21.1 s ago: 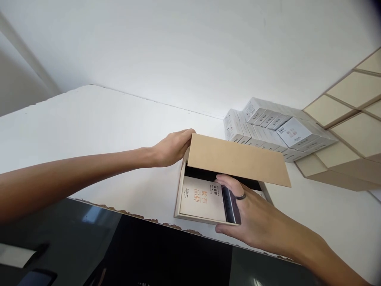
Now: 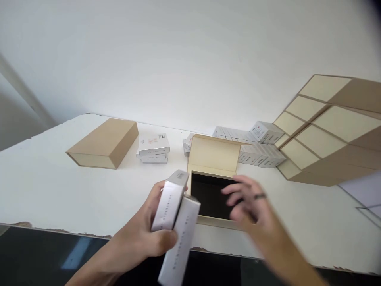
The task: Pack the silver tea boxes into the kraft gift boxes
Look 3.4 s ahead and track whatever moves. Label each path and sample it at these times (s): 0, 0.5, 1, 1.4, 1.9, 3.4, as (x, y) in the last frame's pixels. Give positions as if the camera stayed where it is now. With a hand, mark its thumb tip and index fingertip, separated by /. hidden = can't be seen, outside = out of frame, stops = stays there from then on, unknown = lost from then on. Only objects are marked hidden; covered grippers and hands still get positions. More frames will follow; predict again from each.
silver tea box: (170, 203) (209, 183) (217, 209) (211, 208) (191, 198) hidden
silver tea box: (180, 241) (260, 247) (303, 251) (281, 207) (210, 199) hidden
silver tea box: (154, 144) (154, 144) (154, 144) (154, 144) (154, 144) (258, 211)
left hand: (186, 236)/(184, 188) (222, 193)/(212, 175) (222, 240)/(221, 200) (222, 235)/(218, 193) (190, 231)/(180, 184) (253, 222)/(245, 204)

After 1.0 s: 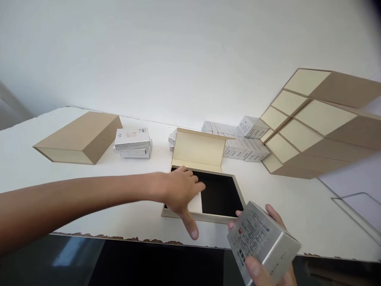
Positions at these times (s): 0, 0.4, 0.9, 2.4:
silver tea box: (193, 203) (186, 201) (168, 191) hidden
silver tea box: (262, 242) (238, 198) (178, 192) hidden
silver tea box: (132, 137) (132, 137) (132, 137) (235, 204)
left hand: (192, 233)/(199, 194) (192, 229)/(196, 187) (162, 225)/(158, 178) (228, 215)/(222, 197)
right hand: (252, 239)/(266, 205) (228, 217)/(237, 174) (192, 215)/(197, 173) (311, 254)/(296, 234)

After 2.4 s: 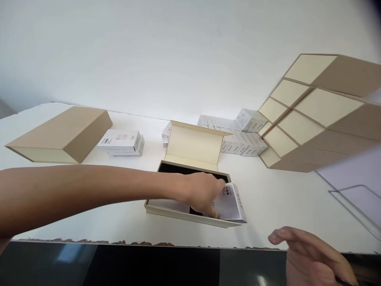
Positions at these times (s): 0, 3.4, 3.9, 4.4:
silver tea box: (229, 203) (206, 211) hidden hidden
silver tea box: (167, 130) (159, 224) (218, 204) (219, 210)
left hand: (221, 215)/(217, 196) (150, 225)/(169, 166) (204, 215)/(206, 189) (217, 201)/(213, 194)

